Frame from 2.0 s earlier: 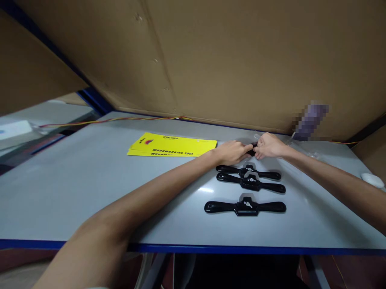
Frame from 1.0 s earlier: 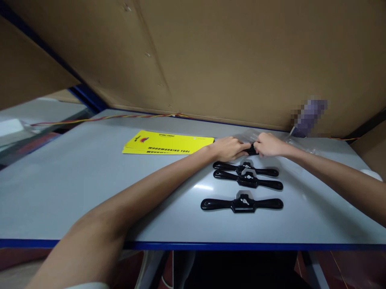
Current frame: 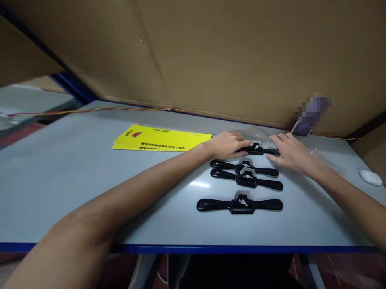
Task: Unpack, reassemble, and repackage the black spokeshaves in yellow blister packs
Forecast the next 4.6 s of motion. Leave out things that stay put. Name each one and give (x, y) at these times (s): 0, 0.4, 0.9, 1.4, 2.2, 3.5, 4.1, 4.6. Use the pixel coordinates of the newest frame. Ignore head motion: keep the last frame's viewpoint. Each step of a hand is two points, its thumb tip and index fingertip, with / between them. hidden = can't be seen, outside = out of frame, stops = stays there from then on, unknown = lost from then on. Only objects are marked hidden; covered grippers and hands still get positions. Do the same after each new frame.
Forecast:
black spokeshave: (256, 149) (260, 150) (257, 152) (262, 155) (253, 143) (256, 147) stops
yellow backing card: (163, 138) (163, 138) (163, 138) (163, 138) (163, 138) (166, 132) (174, 135) (169, 153)
clear plastic blister shell: (259, 137) (272, 125) (261, 142) (268, 126) (255, 135) (255, 145) (254, 148) (253, 148)
left hand: (247, 153)/(245, 148) (242, 149)/(246, 147) (246, 150)/(239, 148) (252, 150)/(243, 139) (245, 141)/(238, 134) (205, 140)/(202, 125) (210, 140)/(210, 135) (221, 147)/(214, 147)
right hand: (266, 153)/(267, 139) (273, 139)/(272, 129) (269, 149)/(267, 139) (279, 134)/(274, 131) (256, 138)/(256, 143) (258, 157)/(250, 138) (256, 158)/(251, 139) (253, 157)/(250, 137)

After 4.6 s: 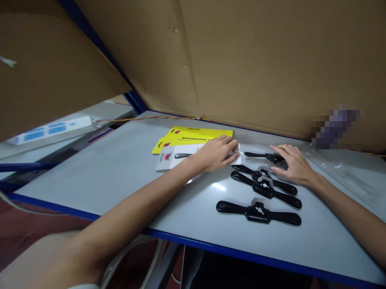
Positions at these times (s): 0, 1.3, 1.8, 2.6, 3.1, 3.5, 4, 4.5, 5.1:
black spokeshave: (273, 158) (273, 159) (273, 159) (276, 158) (279, 159) (278, 159) (270, 152) (269, 150) (283, 159)
yellow backing card: (198, 157) (199, 162) (205, 158) (217, 150) (232, 131) (231, 130) (218, 127) (227, 132) (247, 139)
clear plastic blister shell: (271, 157) (270, 159) (271, 158) (274, 158) (282, 161) (282, 161) (269, 150) (269, 149) (282, 156)
left hand: (239, 154)/(233, 154) (240, 155)/(232, 156) (244, 151)/(239, 151) (186, 117)/(182, 125) (202, 137)/(186, 144) (204, 122)/(201, 135) (197, 115)/(194, 115) (205, 125)/(201, 119) (225, 126)/(222, 120)
right hand: (270, 166)/(268, 146) (270, 168)/(268, 148) (270, 168)/(267, 147) (281, 156)/(278, 139) (294, 167)/(301, 162) (292, 167)/(296, 165) (286, 155)/(291, 154) (284, 152)/(285, 151) (278, 146)/(279, 151)

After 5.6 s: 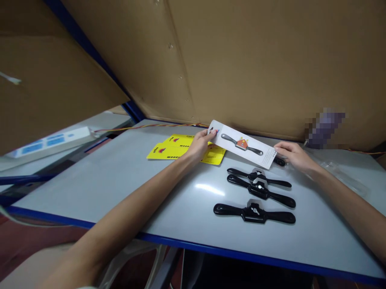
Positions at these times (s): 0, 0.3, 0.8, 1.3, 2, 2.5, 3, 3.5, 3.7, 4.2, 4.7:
black spokeshave: (279, 161) hidden hidden hidden (260, 139) stops
black spokeshave: (257, 177) (257, 177) (257, 177) (257, 177) (257, 177) (257, 176) (255, 174) (256, 171) (259, 166) (254, 154) (267, 156)
yellow backing card: (242, 144) (249, 148) (248, 148) (251, 150) (258, 141) stops
clear plastic blister shell: (278, 158) hidden hidden hidden (259, 140) stops
clear plastic blister shell: hidden hidden hidden hidden hidden (322, 160) (290, 153) (255, 157) (259, 159) (249, 148) (269, 158)
left hand: (219, 130)/(217, 133) (227, 134)/(226, 137) (227, 135)/(221, 134) (228, 152)/(227, 142) (216, 144)/(217, 138) (238, 173)/(240, 171) (240, 166)/(240, 167) (234, 161)/(239, 160) (236, 156)/(239, 156) (236, 145)/(231, 141) (219, 149)/(214, 141)
right hand: (273, 148)/(273, 153) (273, 148)/(273, 153) (274, 155)/(272, 156) (276, 156)/(275, 153) (286, 148)/(282, 147) (322, 165)/(325, 155) (301, 163)/(298, 154) (253, 162)/(252, 152) (255, 158)/(255, 150) (262, 160)/(255, 145) (267, 155)/(273, 160)

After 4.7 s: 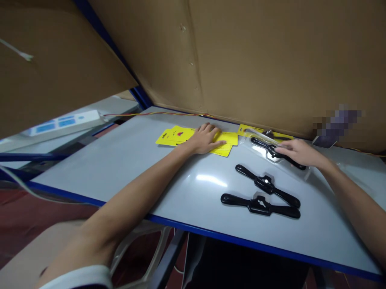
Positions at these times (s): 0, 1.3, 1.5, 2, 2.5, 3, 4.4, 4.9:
yellow backing card: (199, 137) (197, 137) (205, 142) (210, 140) (209, 141) (212, 148) (214, 147) (223, 148)
left hand: (225, 142)/(220, 134) (223, 138)/(218, 132) (230, 138)/(232, 138) (234, 148)/(234, 132) (235, 150)/(235, 134) (239, 156)/(239, 142) (244, 152)/(241, 140) (242, 144)/(238, 133)
right hand: (275, 151)/(279, 156) (275, 149)/(273, 153) (274, 149)/(272, 152) (277, 147)/(277, 150) (279, 146)/(278, 150) (279, 144)/(277, 148) (275, 145)/(271, 146) (268, 156)/(265, 142)

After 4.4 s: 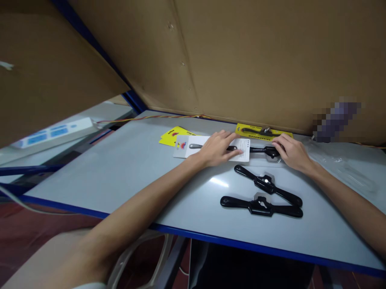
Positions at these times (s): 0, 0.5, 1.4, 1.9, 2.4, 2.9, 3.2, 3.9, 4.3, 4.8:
black spokeshave: (271, 152) (269, 151) (268, 146) (270, 144) hidden hidden hidden (266, 147) stops
yellow backing card: (212, 149) (221, 149) (227, 143) (230, 141) (252, 144) (259, 142) (261, 141) (264, 148) stops
clear plastic blister shell: (270, 153) (269, 151) (270, 146) (272, 145) hidden hidden hidden (265, 147) stops
left hand: (243, 152)/(240, 139) (240, 144)/(236, 132) (205, 131)/(193, 138) (210, 130)/(198, 140) (227, 138)/(216, 143) (231, 134)/(223, 134) (234, 135)/(222, 131) (223, 141)/(221, 137) (220, 136)/(217, 139) (246, 184)/(243, 174)
right hand: (274, 143)/(271, 144) (267, 155)/(263, 140) (279, 162)/(280, 144) (280, 158)/(281, 138) (285, 149)/(277, 136) (284, 148)/(279, 143) (280, 146)/(282, 149) (280, 157)/(279, 146) (314, 137)/(316, 130) (329, 164)/(333, 151)

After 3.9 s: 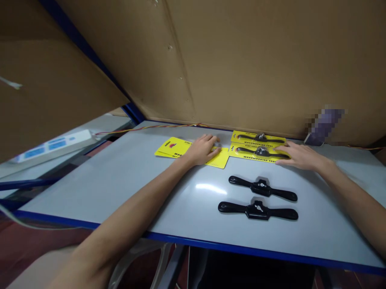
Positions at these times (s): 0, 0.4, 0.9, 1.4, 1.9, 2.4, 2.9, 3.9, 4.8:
black spokeshave: (261, 188) (261, 188) (261, 189) (260, 174) (277, 151) (275, 168) (273, 168) (278, 170) (280, 169)
yellow backing card: (192, 152) (192, 152) (192, 152) (192, 152) (192, 152) (191, 152) (192, 153) (216, 162) (208, 161)
clear plastic blister shell: hidden (317, 155) (317, 156) (259, 169) (274, 150) (270, 169) (270, 172) (274, 173) (276, 172)
left hand: (219, 148)/(218, 144) (217, 144)/(214, 146) (243, 189)/(239, 179) (245, 173)/(238, 173) (219, 134)/(222, 126) (219, 147)/(213, 148) (219, 141)/(211, 142) (238, 181)/(226, 165) (231, 152)/(218, 155)
right hand: (275, 161)/(274, 151) (305, 141)/(307, 134) (320, 166)/(323, 154) (267, 181)/(267, 164) (270, 164)/(283, 169) (283, 168)/(280, 167) (278, 163)/(273, 160) (282, 163)/(275, 162) (285, 161)/(278, 160)

